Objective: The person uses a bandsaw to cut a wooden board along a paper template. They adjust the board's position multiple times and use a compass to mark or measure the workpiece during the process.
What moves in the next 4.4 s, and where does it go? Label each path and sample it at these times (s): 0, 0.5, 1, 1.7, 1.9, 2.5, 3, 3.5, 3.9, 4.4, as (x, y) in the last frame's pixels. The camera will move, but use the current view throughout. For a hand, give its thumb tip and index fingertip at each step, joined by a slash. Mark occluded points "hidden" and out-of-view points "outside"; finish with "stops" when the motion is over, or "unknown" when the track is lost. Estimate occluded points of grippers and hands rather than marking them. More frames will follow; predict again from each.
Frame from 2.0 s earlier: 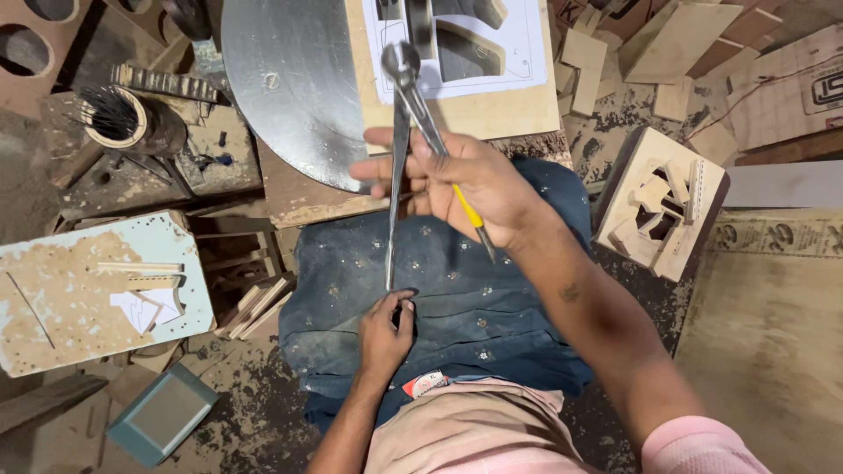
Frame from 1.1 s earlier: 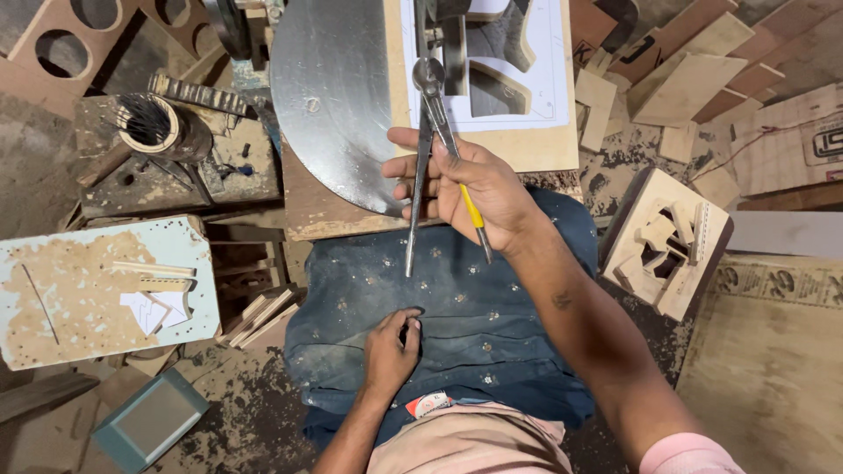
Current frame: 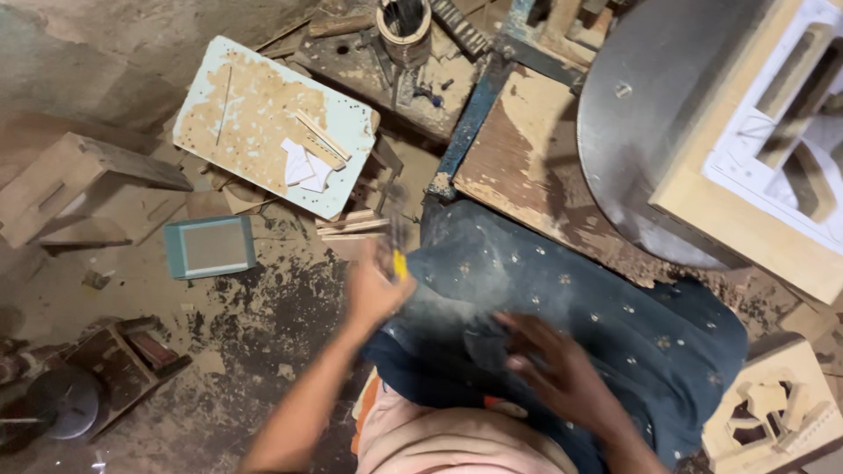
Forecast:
metal pincers with one yellow handle: (396, 250) (257, 139) (309, 168) stops
wooden board with paper template: (771, 138) (771, 138) (812, 152) (772, 217) (706, 234) (646, 160) (658, 150) (660, 139) (656, 159) (660, 202)
left hand: (406, 275)/(385, 250) (283, 157)/(261, 153) (508, 226)/(516, 197) (636, 179)/(639, 144) (649, 173)/(652, 120) (718, 118)/(781, 68) (758, 111)/(806, 63) (766, 99)/(808, 57) (772, 96)/(804, 36) (738, 119)/(731, 42)
right hand: (514, 361)/(506, 319) (834, 340)/outside (813, 280)/outside outside (746, 351)/(758, 354) (624, 313)/(692, 280) (614, 309)/(678, 270) (616, 312)/(677, 268) (661, 322)/(705, 280) (735, 333)/(800, 301)

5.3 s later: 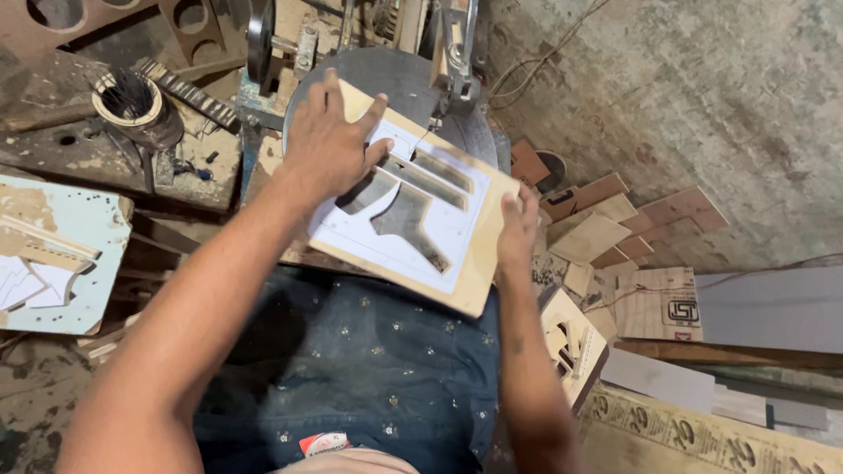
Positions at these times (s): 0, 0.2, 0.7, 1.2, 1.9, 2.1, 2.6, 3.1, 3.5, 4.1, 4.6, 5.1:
wooden board with paper template: (406, 198) (411, 196) (383, 201) (394, 196) (408, 187) (413, 181) (435, 152) (434, 138) (436, 135) (435, 135) (431, 134) (427, 132)
left hand: (391, 144)/(385, 97) (389, 148)/(367, 101) (387, 144)/(392, 99) (393, 142)/(391, 92) (368, 149)/(364, 109) (370, 156)/(361, 112) (418, 250)/(373, 150) (420, 246)/(372, 138) (418, 233)/(371, 142) (416, 232)/(372, 138) (413, 234)/(369, 140) (414, 235)/(360, 134)
right hand: (509, 199)/(514, 186) (511, 164)/(509, 152) (494, 219)/(497, 210) (511, 195)/(510, 188) (494, 107)/(523, 70) (458, 202)/(505, 171) (479, 141)/(493, 103) (456, 204)/(496, 178) (517, 210)/(525, 196) (458, 239)/(469, 206) (513, 185)/(514, 173) (433, 195)/(471, 156)

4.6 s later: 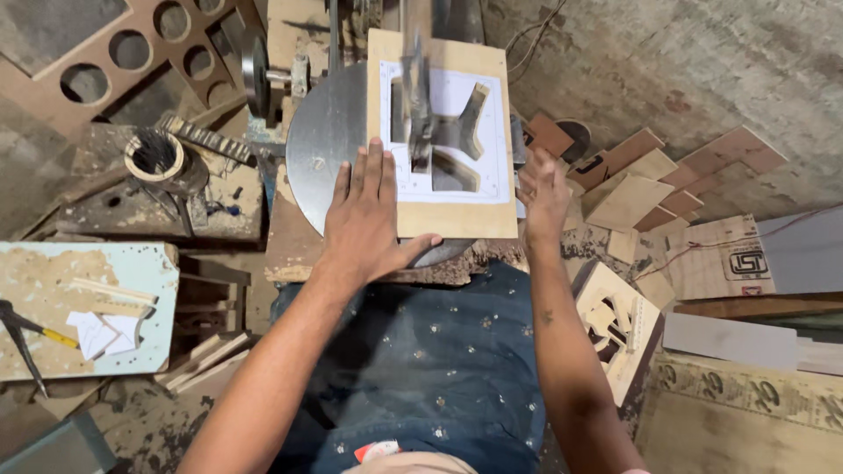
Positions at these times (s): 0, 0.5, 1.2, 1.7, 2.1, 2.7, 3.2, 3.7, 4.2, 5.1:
wooden board with paper template: (439, 137) (434, 136) (435, 129) (432, 134) (435, 133) (432, 129) (433, 127) (436, 127) (438, 122) (438, 117)
left hand: (438, 238)/(380, 154) (438, 239)/(370, 151) (436, 236)/(370, 150) (436, 238)/(367, 154) (438, 235)/(369, 151) (436, 231)/(368, 146) (434, 235)/(368, 144) (434, 228)/(370, 143) (434, 226)/(371, 138) (436, 218)/(371, 132)
right hand: (532, 169)/(533, 156) (450, 196)/(482, 151) (453, 192)/(483, 150) (449, 194)/(479, 150) (450, 194)/(480, 150) (448, 187)/(479, 144) (447, 192)/(479, 148) (449, 189)/(481, 146) (449, 184)/(482, 141) (452, 178)/(482, 136)

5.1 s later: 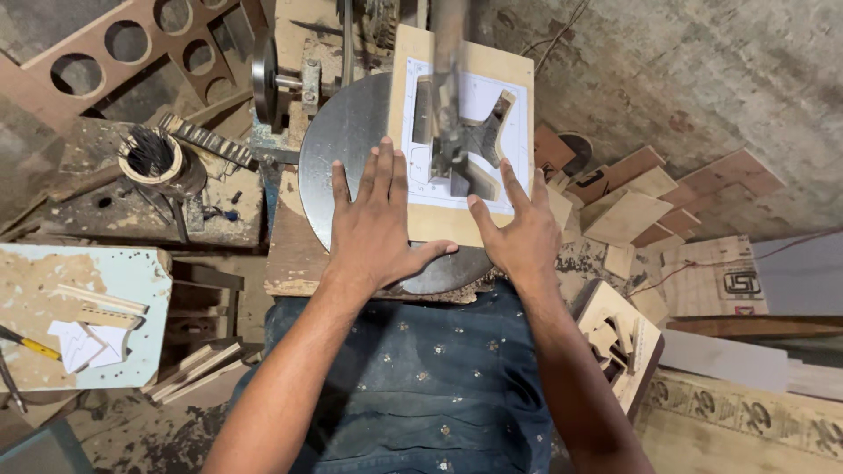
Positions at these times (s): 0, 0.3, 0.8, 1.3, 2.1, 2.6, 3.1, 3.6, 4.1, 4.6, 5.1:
wooden board with paper template: (461, 140) (455, 139) (455, 137) (446, 129) (407, 122) (390, 119) (371, 130) (350, 154) (346, 156) (347, 147) (346, 141)
left hand: (455, 246)/(390, 152) (452, 246)/(385, 156) (433, 255)/(384, 163) (415, 263)/(390, 165) (430, 250)/(387, 182) (374, 199)/(362, 150) (361, 209)/(361, 173) (377, 232)/(371, 198) (386, 233)/(376, 199) (387, 230)/(378, 196) (388, 226)/(377, 191)
right hand: (471, 203)/(504, 161) (469, 207)/(502, 164) (425, 260)/(456, 214) (434, 254)/(460, 204) (426, 226)/(466, 187) (441, 217)/(464, 174) (453, 205)/(457, 172) (456, 186)/(460, 165) (459, 182)/(460, 162) (461, 175)/(478, 134) (462, 176)/(461, 166)

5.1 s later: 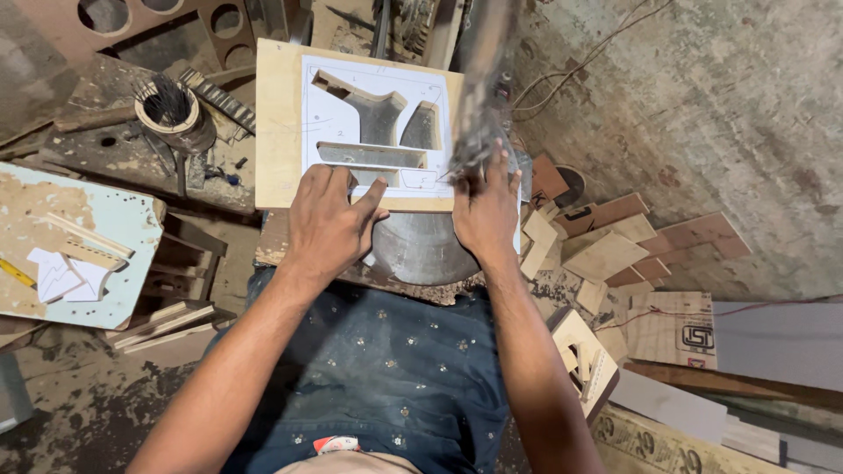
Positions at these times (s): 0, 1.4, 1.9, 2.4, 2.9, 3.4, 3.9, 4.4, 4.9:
wooden board with paper template: (362, 129) (357, 139) (349, 161) (356, 186) (357, 209) stops
left hand: (387, 214)/(384, 180) (379, 142)/(367, 74) (350, 152)/(339, 91) (316, 213)/(295, 147) (329, 268)/(291, 194) (335, 267)/(294, 202) (338, 264)/(296, 202) (338, 260)/(295, 199) (418, 267)/(418, 196)
right hand: (463, 183)/(463, 174) (436, 211)/(455, 183) (434, 206)/(455, 178) (440, 203)/(450, 176) (446, 196)/(445, 162) (451, 191)/(447, 164) (451, 188)/(447, 153) (449, 188)/(449, 171) (447, 185)/(446, 149)

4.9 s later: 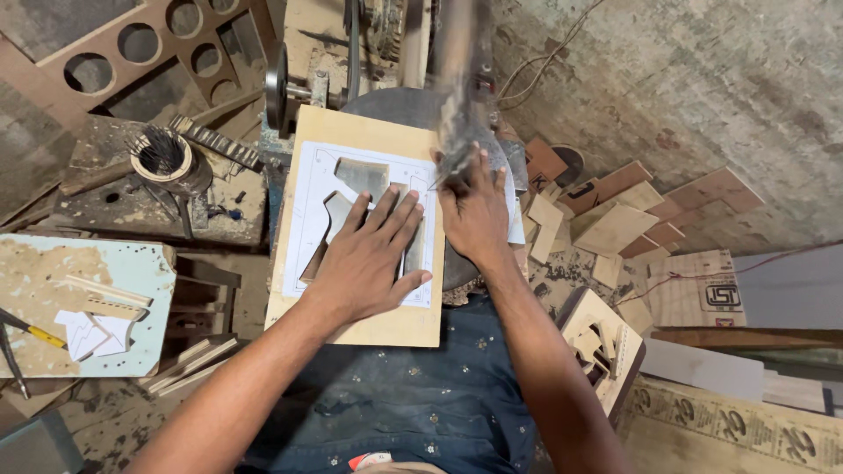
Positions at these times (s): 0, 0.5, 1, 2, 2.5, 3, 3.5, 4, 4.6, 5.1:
wooden board with paper template: (360, 226) (355, 221) (365, 224) (367, 228) (365, 221) (390, 205) (410, 208) (407, 223) (343, 186) (430, 141)
small paper-topped wooden cutout: hidden hidden hidden hidden hidden hidden (166, 303) (128, 318) (75, 338) (75, 338)
left hand: (426, 276)/(415, 206) (426, 267)/(415, 200) (427, 266)/(416, 198) (431, 269)/(415, 200) (452, 261)/(428, 193) (358, 194)/(348, 187) (195, 287)/(149, 285) (120, 307)/(50, 296) (351, 310)/(336, 271) (417, 241)/(373, 179)
right hand: (442, 189)/(436, 154) (448, 186)/(448, 149) (493, 171)/(495, 138) (421, 322)/(409, 318) (425, 323)/(412, 311) (451, 325)/(433, 318) (486, 325)/(468, 309) (475, 331)/(461, 323) (451, 225)/(463, 186) (509, 258)/(509, 259)

